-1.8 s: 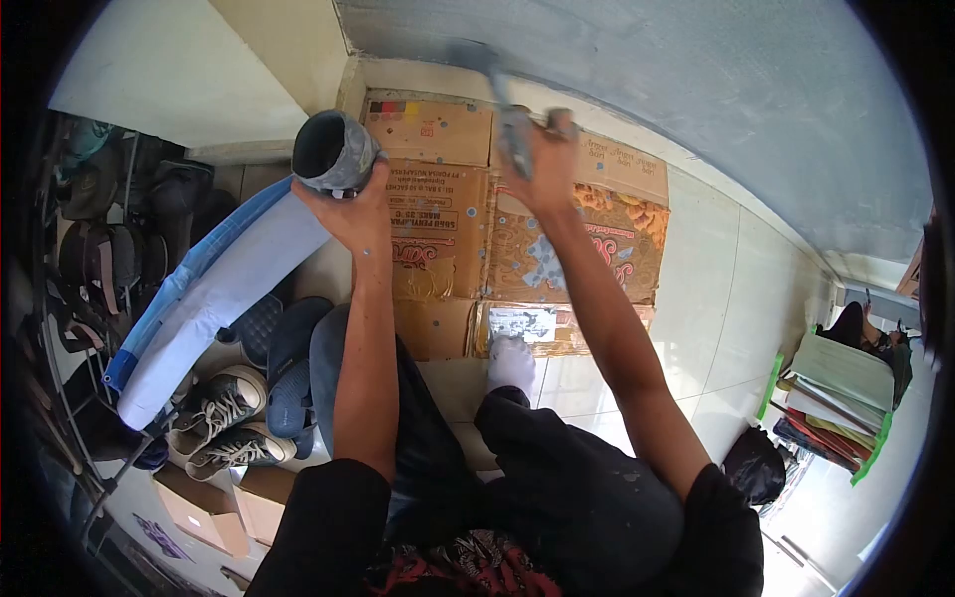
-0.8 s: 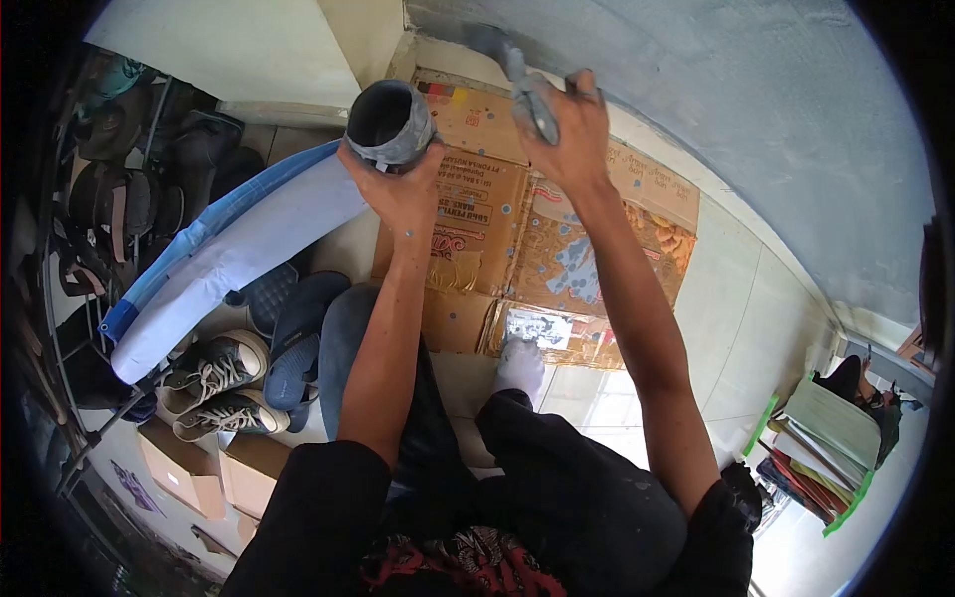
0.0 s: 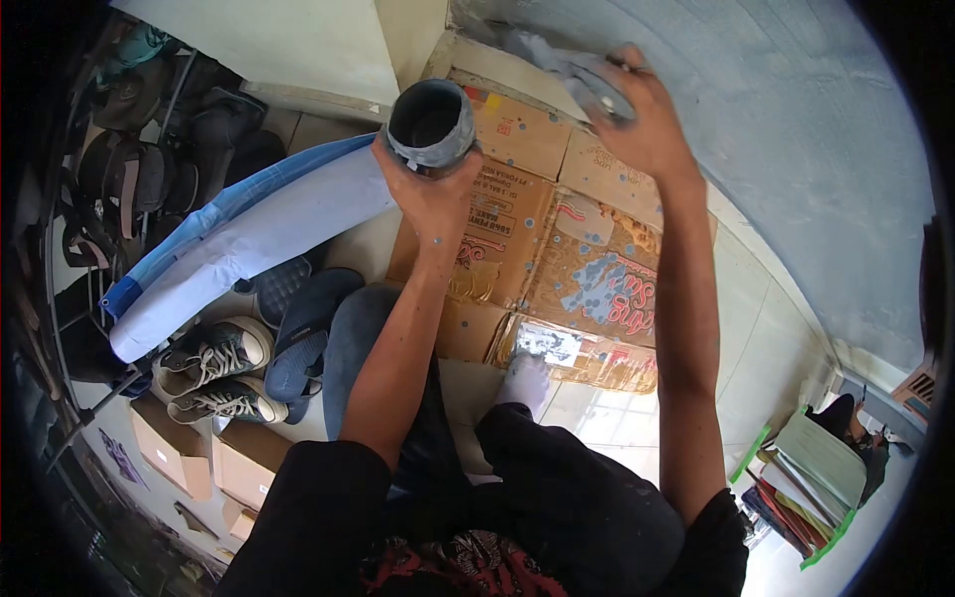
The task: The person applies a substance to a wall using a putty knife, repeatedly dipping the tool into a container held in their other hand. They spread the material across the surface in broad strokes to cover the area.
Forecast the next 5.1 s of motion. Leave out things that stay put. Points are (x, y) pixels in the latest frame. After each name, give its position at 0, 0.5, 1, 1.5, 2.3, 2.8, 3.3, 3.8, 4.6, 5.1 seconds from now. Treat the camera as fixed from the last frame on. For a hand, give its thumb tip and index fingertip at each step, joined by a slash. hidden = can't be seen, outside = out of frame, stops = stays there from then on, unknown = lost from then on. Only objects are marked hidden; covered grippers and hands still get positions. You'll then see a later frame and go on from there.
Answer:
gray paint-covered cup: (431, 125) (427, 123) (437, 126) (447, 128) (439, 128) (461, 137) (459, 135) (463, 134) stops
paint-covered brush-like putty knife: (564, 64) (521, 42) (569, 49) (655, 104) (650, 106) (669, 132) (713, 169) (764, 222) (678, 133) (696, 138)
left hand: (474, 146)/(407, 117) (472, 144)/(404, 117) (483, 151)/(416, 116) (493, 152)/(424, 120) (488, 153)/(417, 120) (507, 161)/(440, 120) (504, 158)/(435, 121) (506, 158)/(441, 117) stops
right hand: (582, 101)/(573, 59) (557, 58)/(534, 34) (611, 85)/(590, 61) (683, 133)/(670, 105) (678, 137)/(666, 113) (690, 157)/(683, 129) (728, 202)/(721, 167) (766, 241)/(765, 220) (688, 137)/(682, 132) (702, 143)/(703, 122)

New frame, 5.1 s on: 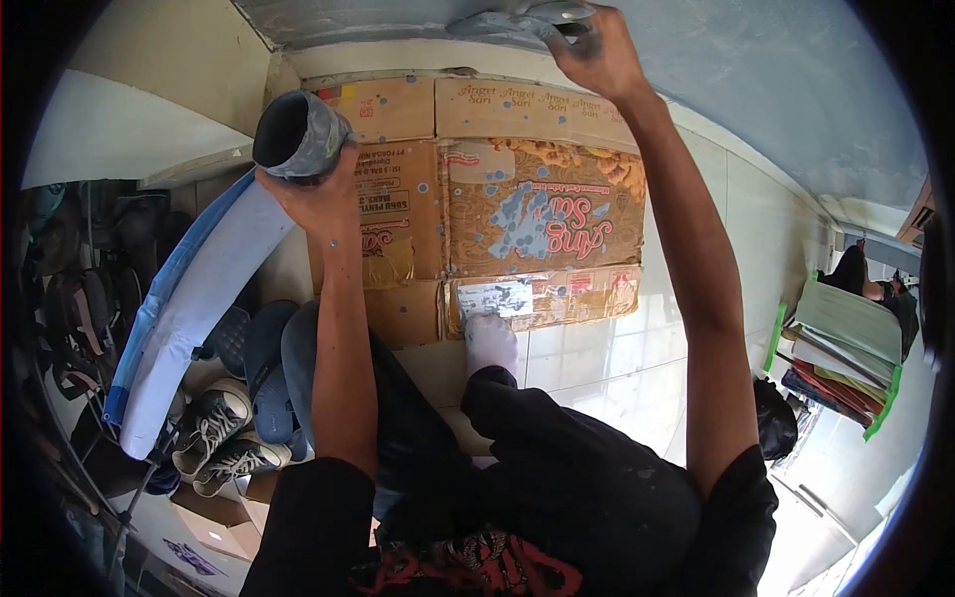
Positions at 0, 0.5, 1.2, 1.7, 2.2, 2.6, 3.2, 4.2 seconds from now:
gray paint-covered cup: (300, 136) (300, 135) (308, 135) (307, 134) (306, 134) (303, 134) (308, 134) (430, 143)
paint-covered brush-like putty knife: (522, 22) (588, 40) (578, 50) (596, 63) (600, 61) (591, 69) (631, 81) (547, 142)
left hand: (350, 139)/(278, 134) (350, 137)/(279, 129) (357, 139)/(286, 130) (357, 137)/(285, 128) (354, 137)/(282, 126) (354, 137)/(280, 134) (356, 138)/(283, 133) (450, 174)/(387, 114)
right hand: (532, 25)/(522, 4) (599, 50)/(587, 31) (586, 64)/(578, 40) (603, 74)/(595, 60) (608, 71)/(600, 57) (597, 82)/(593, 65) (636, 96)/(633, 84) (585, 188)/(579, 158)

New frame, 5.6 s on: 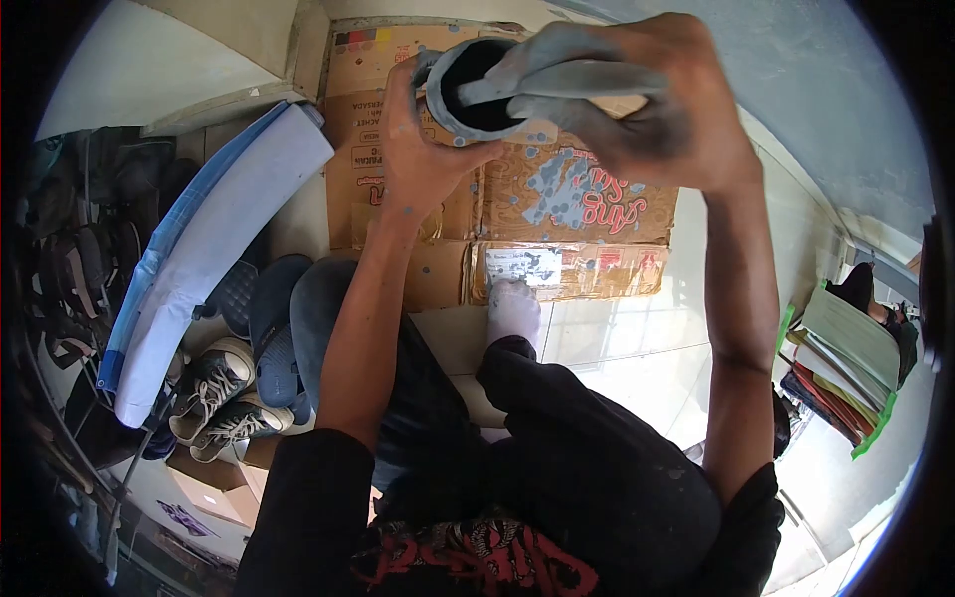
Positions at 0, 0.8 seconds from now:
paint-covered brush-like putty knife: (549, 72) (597, 32)
right hand: (544, 111)/(508, 64) (603, 30)/outside

